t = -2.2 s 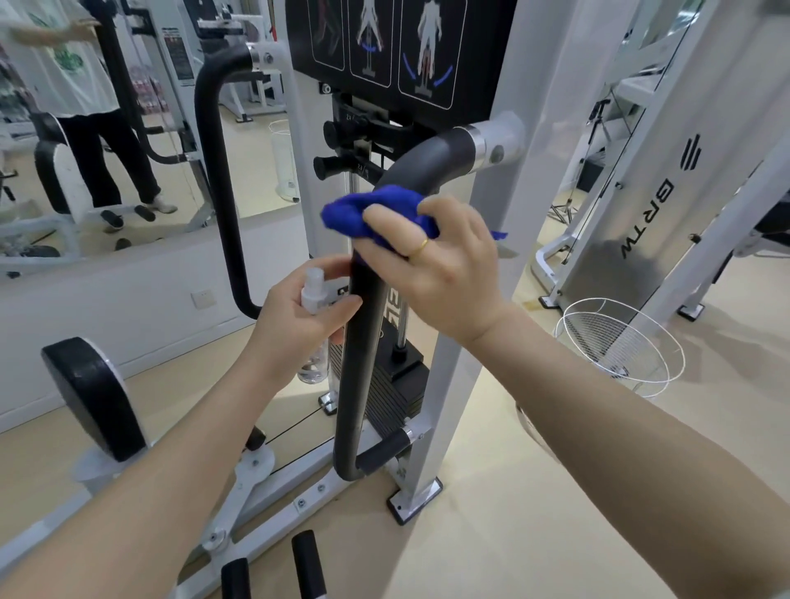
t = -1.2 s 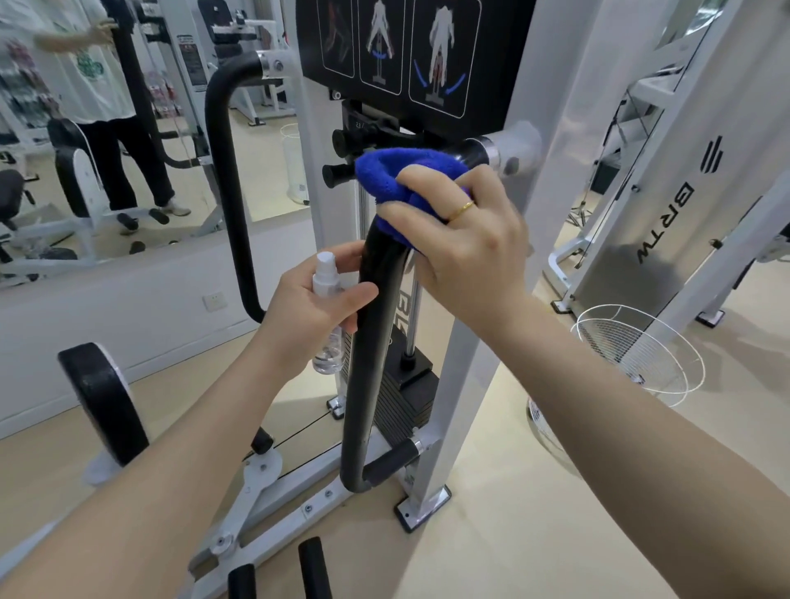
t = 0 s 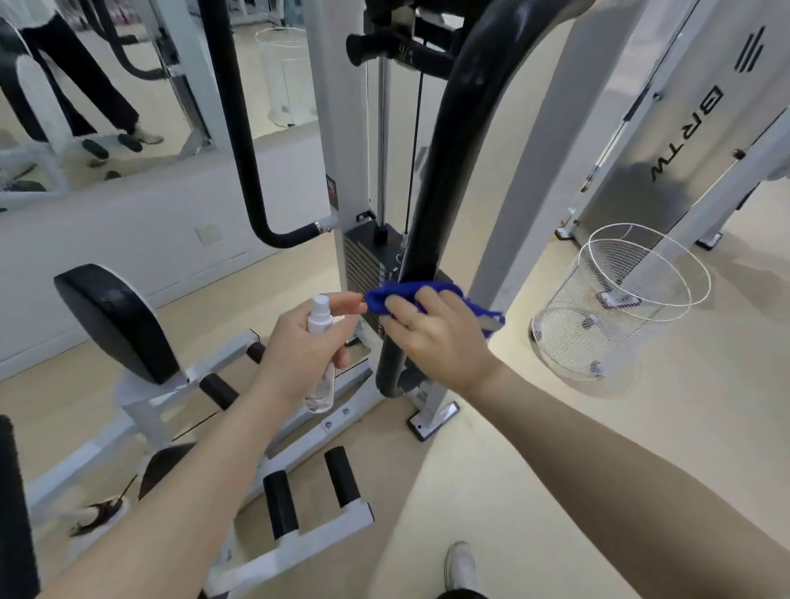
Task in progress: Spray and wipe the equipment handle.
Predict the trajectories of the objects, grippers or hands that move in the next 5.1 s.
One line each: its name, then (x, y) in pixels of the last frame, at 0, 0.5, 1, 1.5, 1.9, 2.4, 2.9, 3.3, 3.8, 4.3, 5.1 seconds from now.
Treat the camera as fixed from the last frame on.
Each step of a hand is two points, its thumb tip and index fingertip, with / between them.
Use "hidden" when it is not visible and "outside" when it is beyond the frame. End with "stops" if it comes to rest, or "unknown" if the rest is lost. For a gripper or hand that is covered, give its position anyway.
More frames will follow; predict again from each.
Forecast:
blue cleaning cloth: (420, 296) (415, 281) (392, 303) (391, 346) (387, 380) (430, 307) (426, 354) (413, 339) (401, 421) (475, 402) (469, 384)
small clear spray bottle: (320, 354) (325, 368) (332, 400) (339, 405) (331, 401) (370, 324) (368, 321) (348, 367) (356, 434) hidden hidden
left hand: (348, 320)/(362, 298) (343, 344)/(358, 316) (342, 368)/(350, 347) (348, 374)/(357, 358) (342, 374)/(352, 354) (393, 293)/(392, 260) (396, 292)/(387, 270) (366, 335)/(367, 330) (361, 391)/(368, 413) (427, 375)/(435, 402) (432, 368)/(445, 386)
right hand: (409, 319)/(396, 315) (404, 295)/(388, 294) (398, 312)/(383, 319) (393, 360)/(380, 363) (398, 401)/(385, 401) (440, 238)/(429, 230) (425, 309)/(405, 308) (429, 294)/(409, 284) (408, 387)/(394, 369) (477, 370)/(463, 360) (472, 358)/(459, 348)

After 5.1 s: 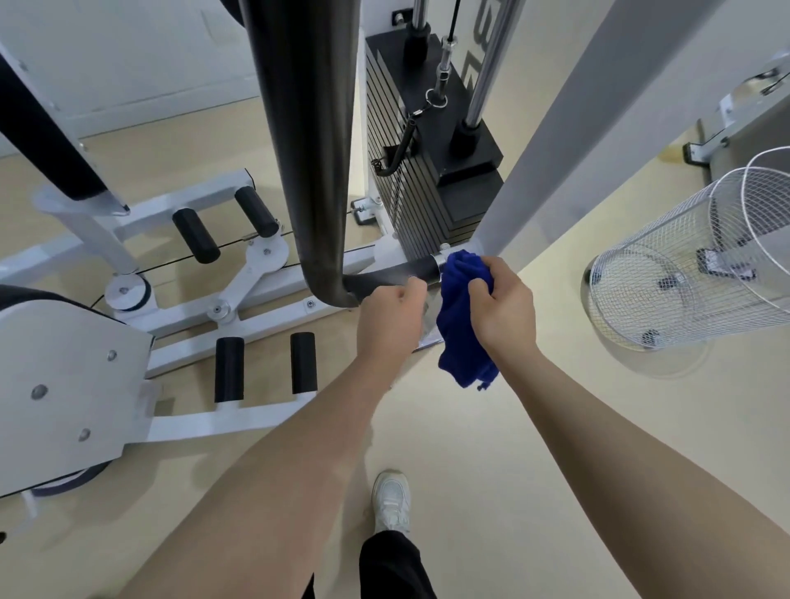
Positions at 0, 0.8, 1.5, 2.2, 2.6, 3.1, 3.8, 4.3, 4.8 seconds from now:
blue cleaning cloth: (462, 321) (403, 253) (384, 319) (401, 284) (421, 293) (386, 312) (364, 328) (295, 329) (367, 305)
small clear spray bottle: hidden (296, 323) (298, 323) (286, 340) (291, 340) (273, 337) (257, 352) (203, 343) (195, 350)
left hand: (411, 281)/(419, 313) (331, 294)/(319, 262) (330, 293)/(323, 261) (300, 320)/(307, 313) (290, 303)/(299, 303) (265, 271)/(299, 317) (272, 284)/(274, 333) (215, 257)/(226, 313) (200, 268)/(211, 314)
right hand: (481, 284)/(469, 262) (415, 279)/(396, 253) (389, 282)/(369, 259) (420, 259)/(421, 250) (423, 269)/(422, 245) (396, 260)/(395, 254) (370, 264)/(360, 273) (295, 317)/(294, 294) (302, 340)/(300, 332)

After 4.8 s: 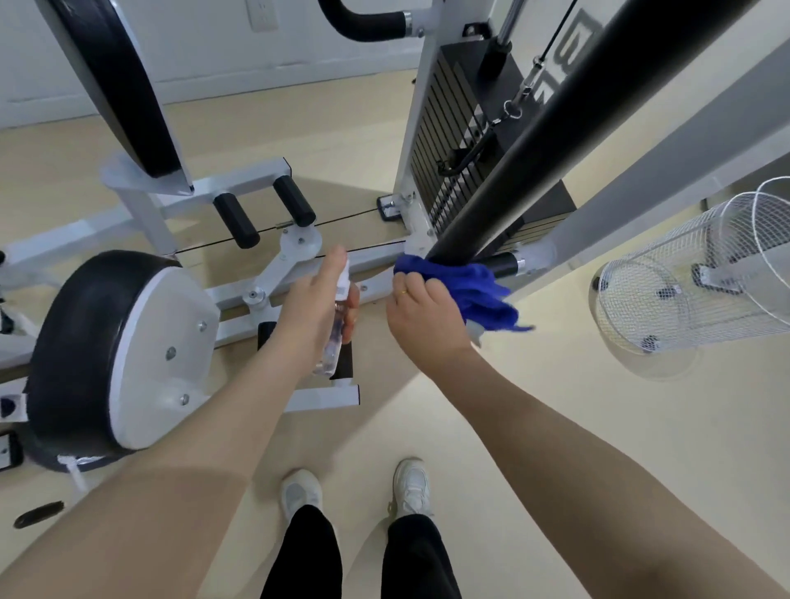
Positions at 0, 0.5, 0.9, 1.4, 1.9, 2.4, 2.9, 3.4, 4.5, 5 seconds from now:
blue cleaning cloth: (467, 291) (471, 312) (465, 301) (452, 305) (504, 242) (478, 286) (454, 287) (463, 273) (434, 183) (374, 178)
small clear spray bottle: (336, 321) (353, 317) (385, 296) (405, 285) (406, 289) (409, 268) (403, 276) (393, 282) (364, 214) (247, 220)
left hand: (343, 248)/(353, 289) (361, 237)/(374, 294) (416, 273)/(415, 252) (436, 263)/(441, 241) (435, 264)/(444, 244) (436, 261)/(436, 244) (437, 259)/(426, 240) (430, 259)/(420, 273) (407, 184)/(406, 165) (280, 128)/(303, 190)
right hand: (404, 320)/(400, 313) (411, 336)/(392, 320) (500, 294)/(504, 285) (480, 297)/(478, 285) (511, 235)/(503, 216) (470, 244)/(463, 256) (469, 239)/(455, 247) (508, 238)/(495, 244) (418, 211)/(435, 193) (396, 165)/(418, 152)

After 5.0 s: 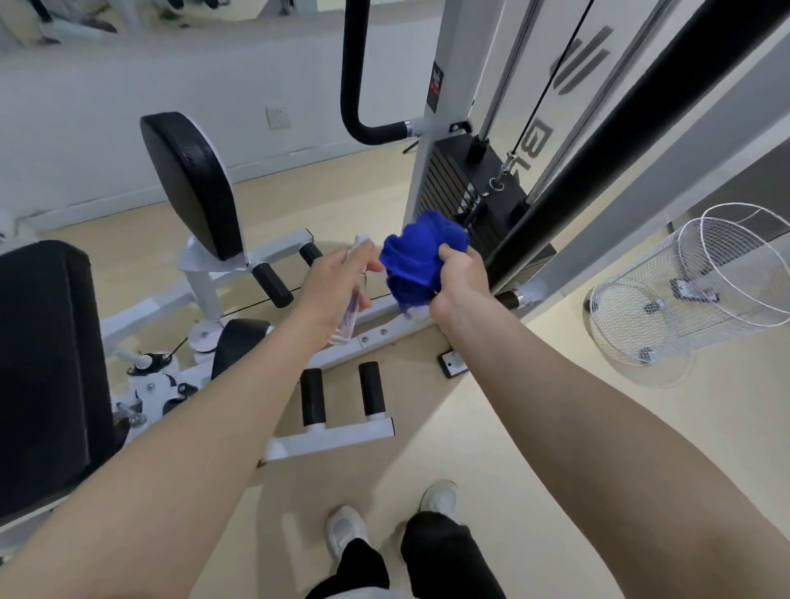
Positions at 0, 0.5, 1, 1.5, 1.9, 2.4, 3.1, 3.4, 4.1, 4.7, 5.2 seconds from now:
blue cleaning cloth: (420, 257) (391, 214) (379, 200) (409, 154) (402, 159) (399, 140) (385, 133) (370, 144) (406, 120) (369, 135) (384, 130)
small clear spray bottle: (352, 294) (342, 204) hidden hidden hidden hidden (338, 117) stops
left hand: (372, 240)/(382, 272) (362, 138)/(362, 195) (350, 125)/(342, 162) (386, 115)/(379, 137) (389, 115)/(387, 135) (373, 123)/(373, 143) (354, 114)/(347, 106) (353, 114)/(349, 98) (353, 114)/(347, 101) (354, 112)/(348, 97) (354, 112)/(348, 94)
right hand: (436, 250)/(446, 238) (411, 179)/(421, 191) (388, 167)/(394, 167) (415, 140)/(420, 131) (411, 141)/(413, 136) (407, 122)/(412, 117) (389, 120)/(387, 115) (365, 122)/(365, 107) (407, 118)/(403, 111) (363, 112)/(361, 112) (382, 124)/(379, 120)

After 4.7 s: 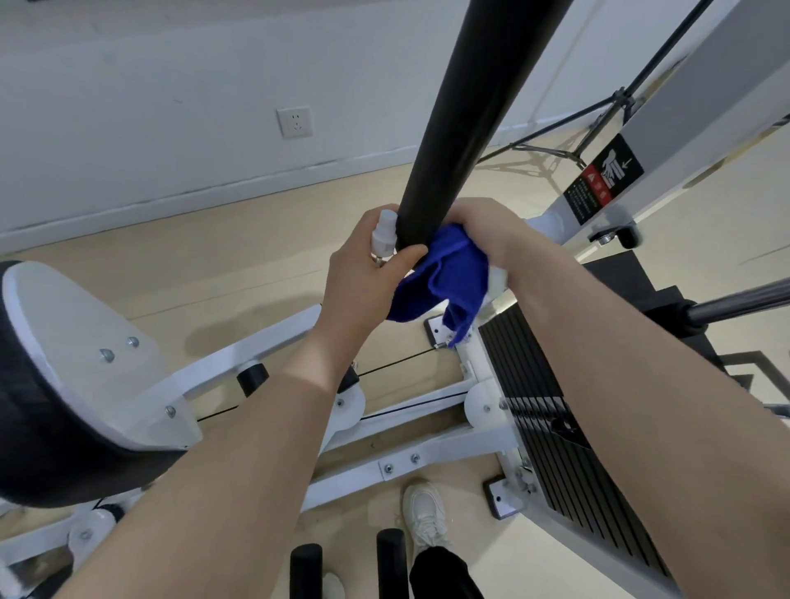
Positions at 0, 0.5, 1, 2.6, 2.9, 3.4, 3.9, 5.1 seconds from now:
blue cleaning cloth: (444, 277) (469, 245) (481, 259) (396, 269) (455, 217) (656, 116) outside (465, 2)
small clear spray bottle: (384, 247) (382, 247) (379, 241) (269, 272) (291, 272) outside (363, 220) (349, 241)
left hand: (420, 241)/(410, 210) (420, 242)/(411, 208) (419, 242)/(410, 210) (282, 172)/(295, 236) (370, 70)/(340, 214) unknown
right hand: (435, 226)/(433, 229) (468, 235)/(461, 219) (477, 216)/(466, 215) (427, 238)/(422, 222) (508, 162)/(498, 127) outside (537, 80)/outside (464, 105)/(428, 98)

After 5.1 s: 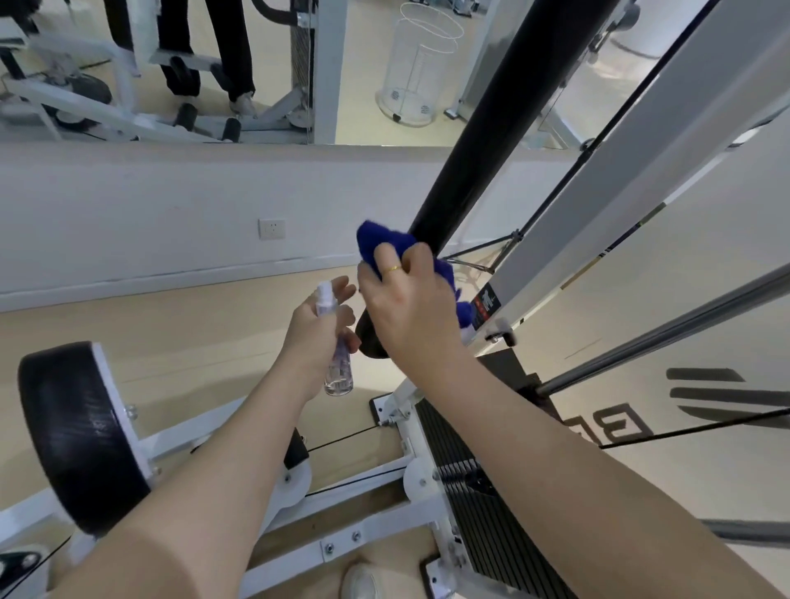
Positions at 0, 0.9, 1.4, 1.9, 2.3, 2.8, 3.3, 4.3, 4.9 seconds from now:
blue cleaning cloth: (397, 251) (410, 320) (414, 296) (455, 223) (487, 217) (579, 168) (613, 182) outside outside
small clear spray bottle: (333, 340) (345, 356) (347, 348) (349, 288) (441, 254) (555, 174) (681, 35) (541, 39) outside
left hand: (343, 312)/(353, 281) (369, 321)/(369, 299) (356, 317)/(366, 327) (374, 236)/(377, 242) (486, 157)/(459, 231) outside/(599, 153) outside (585, 7)/outside outside
right hand: (396, 288)/(381, 281) (420, 291)/(425, 279) (443, 264)/(448, 248) (498, 192)/(506, 164) (520, 168)/(517, 140) (603, 118)/(612, 86) (663, 116)/(683, 89) outside outside

